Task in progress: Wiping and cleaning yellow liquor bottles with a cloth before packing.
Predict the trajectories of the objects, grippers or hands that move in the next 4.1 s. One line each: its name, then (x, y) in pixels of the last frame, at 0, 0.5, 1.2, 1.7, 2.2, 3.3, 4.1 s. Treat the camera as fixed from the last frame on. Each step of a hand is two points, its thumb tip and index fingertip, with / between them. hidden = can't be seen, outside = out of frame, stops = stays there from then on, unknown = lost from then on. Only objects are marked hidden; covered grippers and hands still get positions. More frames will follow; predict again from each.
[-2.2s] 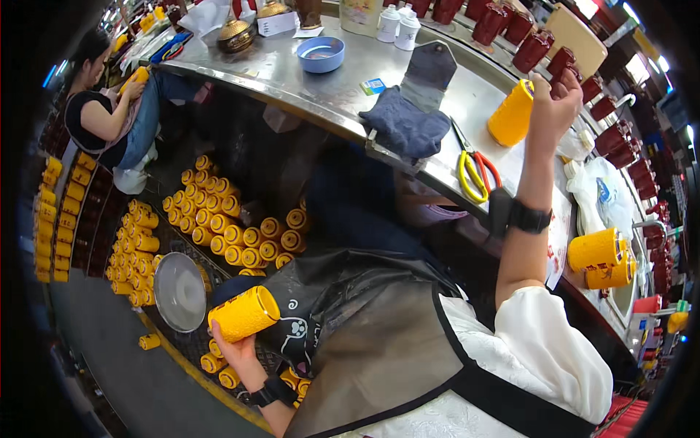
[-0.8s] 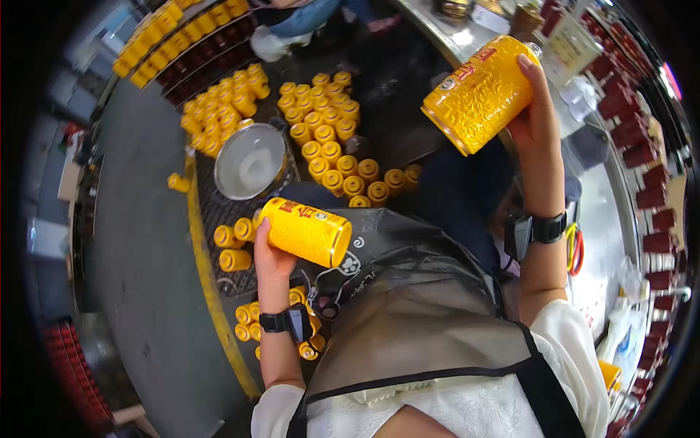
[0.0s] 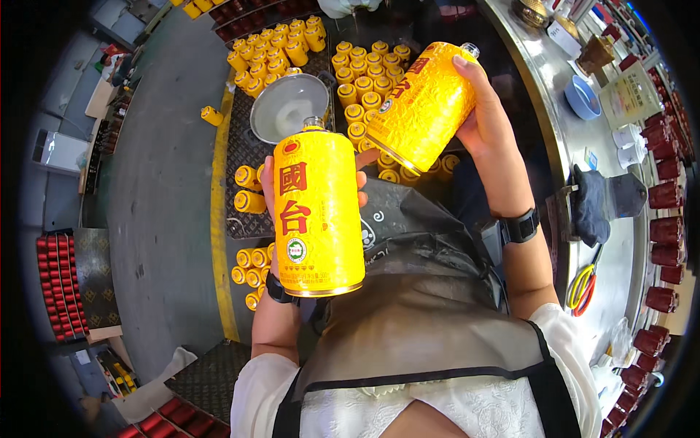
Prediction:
yellow liquor bottle: (317, 211) (321, 215) (328, 225) (330, 236) (333, 240) (328, 243) (324, 247)
yellow liquor bottle: (424, 107) (424, 119) (422, 132) (412, 134) (409, 137) (392, 140) (401, 133)
small white wiping cloth: hidden hidden (367, 151) (365, 159) (364, 166) hidden (345, 165)
left hand: (265, 152)/(354, 151) (269, 155)/(355, 148) (286, 153)/(374, 157) (290, 162)/(375, 168) (288, 171)/(373, 174) (283, 183)/(364, 189) (268, 183)/(352, 166)
right hand: (459, 59)/(441, 58) (461, 74)/(441, 69) (466, 86)/(418, 87) (453, 87)/(409, 88) (450, 89)/(408, 90) (402, 131)/(405, 88) (425, 99)/(402, 94)

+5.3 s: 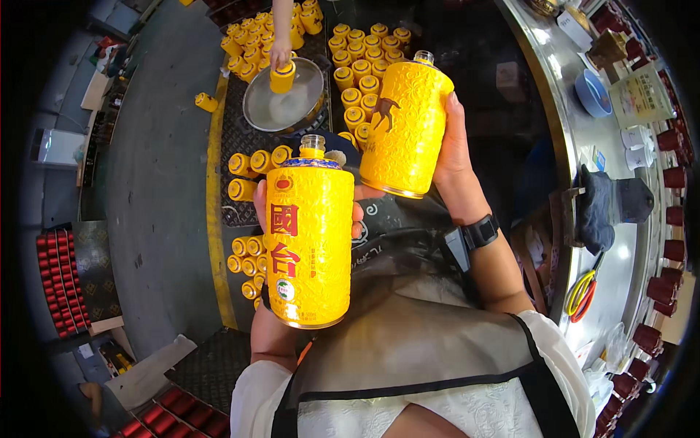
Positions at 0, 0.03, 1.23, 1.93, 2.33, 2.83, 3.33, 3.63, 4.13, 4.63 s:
yellow liquor bottle: (310, 242) (309, 242) (356, 223) (391, 130) (385, 134) (383, 130) (400, 149) (439, 167) (473, 217) (658, 298)
yellow liquor bottle: (407, 127) (407, 127) (474, 117) (647, 246) (653, 277) (652, 273) (641, 248) (647, 247) stops
small white wiping cloth: (336, 158) (335, 158) (425, 149) hidden hidden hidden hidden (450, 62) (508, 110) (401, 77)
left hand: (258, 177)/(343, 150) (258, 176)/(344, 150) (318, 146)/(430, 177) (416, 42)/(489, 94) (402, 55)/(470, 98) (409, 50)/(462, 91) (409, 72)/(444, 90) (478, 116)/(483, 81) (524, 269)/(530, 107) (405, 93)/(420, 76)
right hand: (451, 92)/(404, 86) (453, 92)/(405, 85) (531, 105)/(482, 64) (677, 269)/(667, 203) (673, 298)/(668, 244) (670, 282)/(668, 267) (652, 238)/(659, 263) (662, 231)/(672, 235) (500, 290)/(554, 153) unknown

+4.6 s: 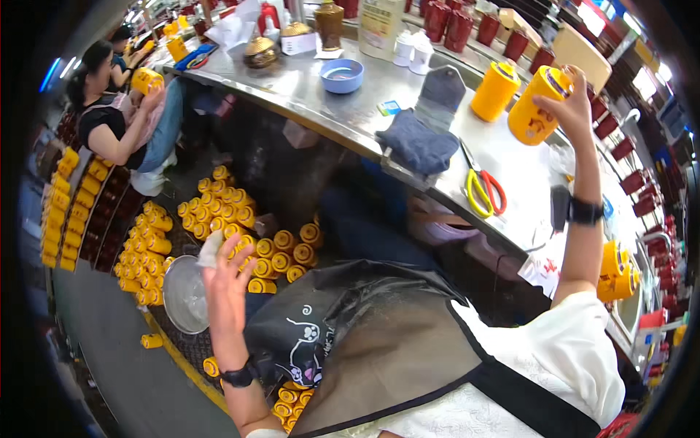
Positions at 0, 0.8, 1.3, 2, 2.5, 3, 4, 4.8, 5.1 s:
yellow liquor bottle: (539, 105) (518, 120) stops
yellow liquor bottle: (234, 339) (234, 339) (234, 339) (236, 336) (182, 350) (203, 331) (193, 370) (206, 340) (205, 339)
small white wiping cloth: (210, 250) (196, 304) (222, 374) (190, 384) (154, 393) (165, 376) (163, 413) (157, 364) (152, 353)
left hand: (217, 260)/(222, 233) (208, 302)/(207, 296) (227, 363)/(227, 365) (230, 340)/(228, 342) (159, 383)/(159, 383) (165, 360)/(159, 356) (166, 403)/(161, 397) (155, 368)/(156, 354) (150, 368)/(153, 343)
right hand: (538, 97)/(562, 69) (498, 53)/(498, 39) (236, 258)/(241, 260) (270, 247)/(271, 246) (232, 297)/(219, 279) (217, 300)/(213, 302) (225, 378)/(184, 330) (245, 346)/(201, 303) (246, 351)/(198, 300)

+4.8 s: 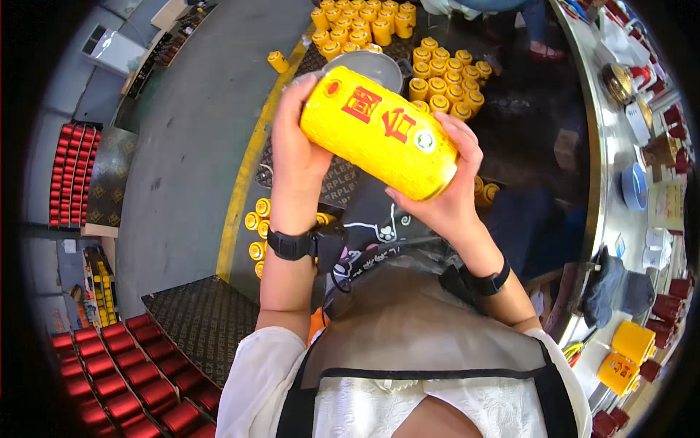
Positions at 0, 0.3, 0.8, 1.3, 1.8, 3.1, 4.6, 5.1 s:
yellow liquor bottle: (377, 134) (378, 134) (366, 139) (363, 148) (368, 150) (385, 149) (399, 137) (397, 137)
small white wiping cloth: (306, 79) (312, 67) (299, 74) (302, 82) (310, 83) (324, 81) (330, 99) (325, 104)
left hand: (300, 78)/(319, 74) (291, 71)/(325, 64) (280, 79)/(317, 68) (282, 91)/(316, 79) (297, 88)/(336, 79) (332, 80)/(356, 82) (389, 140)/(359, 84) (401, 132)/(358, 82)
right hand: (393, 185)/(447, 124) (389, 189)/(453, 122) (387, 196)/(415, 128) (390, 196)/(410, 134) (401, 186)/(409, 140) (406, 198)/(423, 137) (398, 195)/(446, 142) (398, 196)/(448, 142)

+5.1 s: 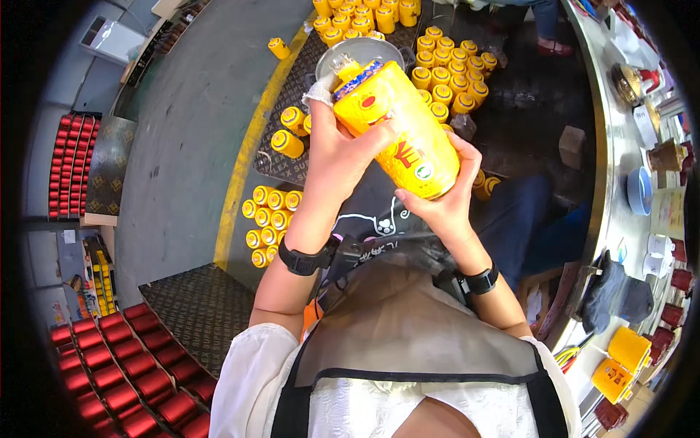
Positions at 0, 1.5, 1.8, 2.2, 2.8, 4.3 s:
yellow liquor bottle: (396, 129) (396, 141) (401, 142) (400, 136) (392, 142) (451, 116)
small white wiping cloth: (319, 92) (322, 90) (330, 94) (331, 83) (335, 83) (402, 90)
left hand: (401, 124)/(355, 70) (338, 97)/(357, 70) (346, 104)/(365, 74) (345, 82)/(367, 64) (346, 78)/(370, 72) (455, 136)/(421, 67)
right hand: (397, 190)/(451, 135) (463, 153)/(400, 149) (464, 146)/(401, 151) (459, 140)/(393, 148) (437, 158)/(405, 140) (450, 156)/(470, 120)

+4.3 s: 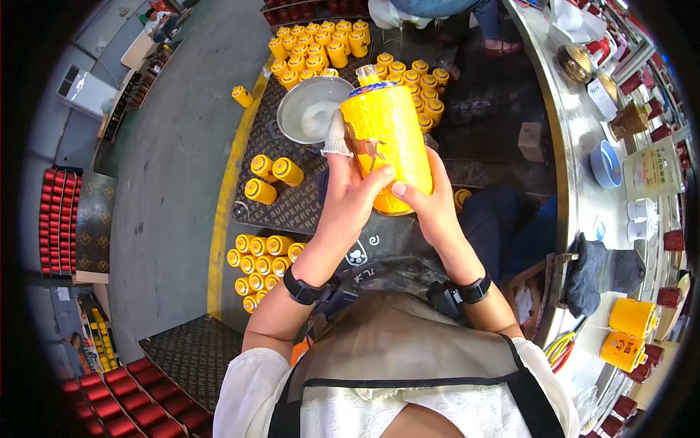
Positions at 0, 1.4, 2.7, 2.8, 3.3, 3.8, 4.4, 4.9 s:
yellow liquor bottle: (387, 148) (397, 153) (395, 162) (394, 163) (394, 160) (399, 157) stops
left hand: (390, 167)/(352, 109) (388, 185)/(352, 109) (382, 173)/(355, 124) (381, 172)/(353, 123) (377, 173)/(349, 123) (395, 187)/(357, 122) (393, 189)/(352, 115) (393, 189)/(357, 117)
right hand: (391, 185)/(411, 146) (393, 202)/(427, 145) (398, 199)/(418, 159) (398, 199)/(418, 159) (398, 198)/(418, 159) (396, 204)/(428, 152) stops

